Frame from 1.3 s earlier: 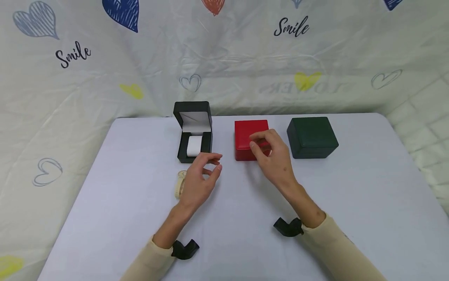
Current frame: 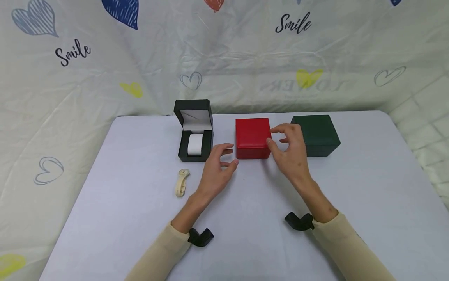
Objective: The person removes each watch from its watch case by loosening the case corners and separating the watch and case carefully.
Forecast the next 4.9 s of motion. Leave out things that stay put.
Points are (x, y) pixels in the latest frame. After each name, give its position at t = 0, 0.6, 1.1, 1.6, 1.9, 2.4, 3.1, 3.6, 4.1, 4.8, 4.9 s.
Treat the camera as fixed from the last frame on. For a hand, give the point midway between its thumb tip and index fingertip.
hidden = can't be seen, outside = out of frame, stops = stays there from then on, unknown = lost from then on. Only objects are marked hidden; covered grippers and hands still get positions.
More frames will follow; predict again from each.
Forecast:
left hand: (241, 153) (244, 150) (246, 148) (246, 147) (248, 145) (247, 142) stops
right hand: (276, 135) (275, 136) (272, 137) (270, 138) (269, 139) (269, 141) (267, 137) stops

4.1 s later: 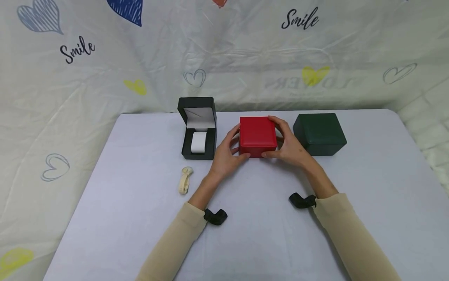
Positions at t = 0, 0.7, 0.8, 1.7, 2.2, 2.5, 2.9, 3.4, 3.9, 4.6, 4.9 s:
right hand: (271, 135) (271, 135) (271, 134) (274, 131) (275, 130) (275, 129) (275, 127) (275, 126) (274, 124) stops

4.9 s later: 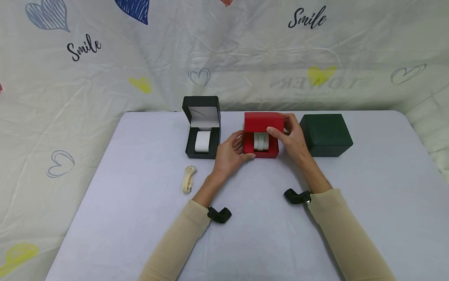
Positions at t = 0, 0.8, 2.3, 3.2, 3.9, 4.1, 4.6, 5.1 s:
right hand: (280, 121) (279, 117) (280, 106) (282, 106) (286, 106) (286, 106) (284, 114) (276, 129)

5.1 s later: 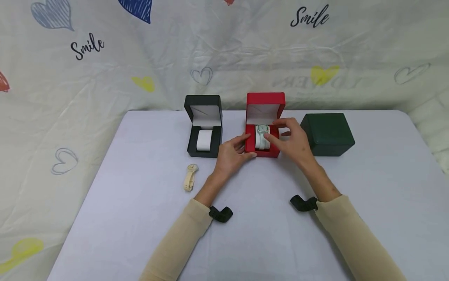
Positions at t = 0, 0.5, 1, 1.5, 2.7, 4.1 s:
right hand: (277, 129) (270, 136) (269, 137) (270, 137) (270, 137) (271, 132)

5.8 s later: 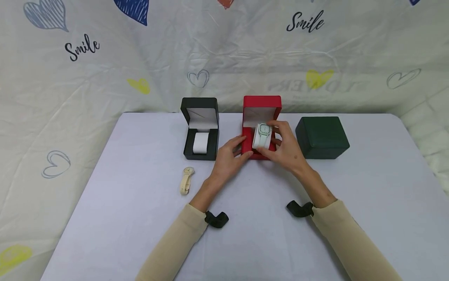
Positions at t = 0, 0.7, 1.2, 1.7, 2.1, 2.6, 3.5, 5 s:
mint green watch: (264, 133) (264, 137) (262, 140) (258, 145) (258, 145) (257, 146) stops
white watch cushion: (262, 137) (262, 140) (261, 143) (258, 147) (258, 148) (258, 149) stops
right hand: (269, 136) (269, 139) (268, 143) (266, 148) (266, 149) (265, 150) stops

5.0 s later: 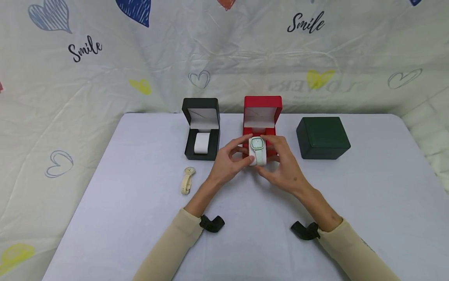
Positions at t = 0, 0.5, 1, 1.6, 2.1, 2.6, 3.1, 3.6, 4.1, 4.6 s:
mint green watch: (257, 148) (257, 151) (257, 153) (257, 157) (258, 157) (259, 153) (260, 154) (261, 154) (261, 155) (264, 157)

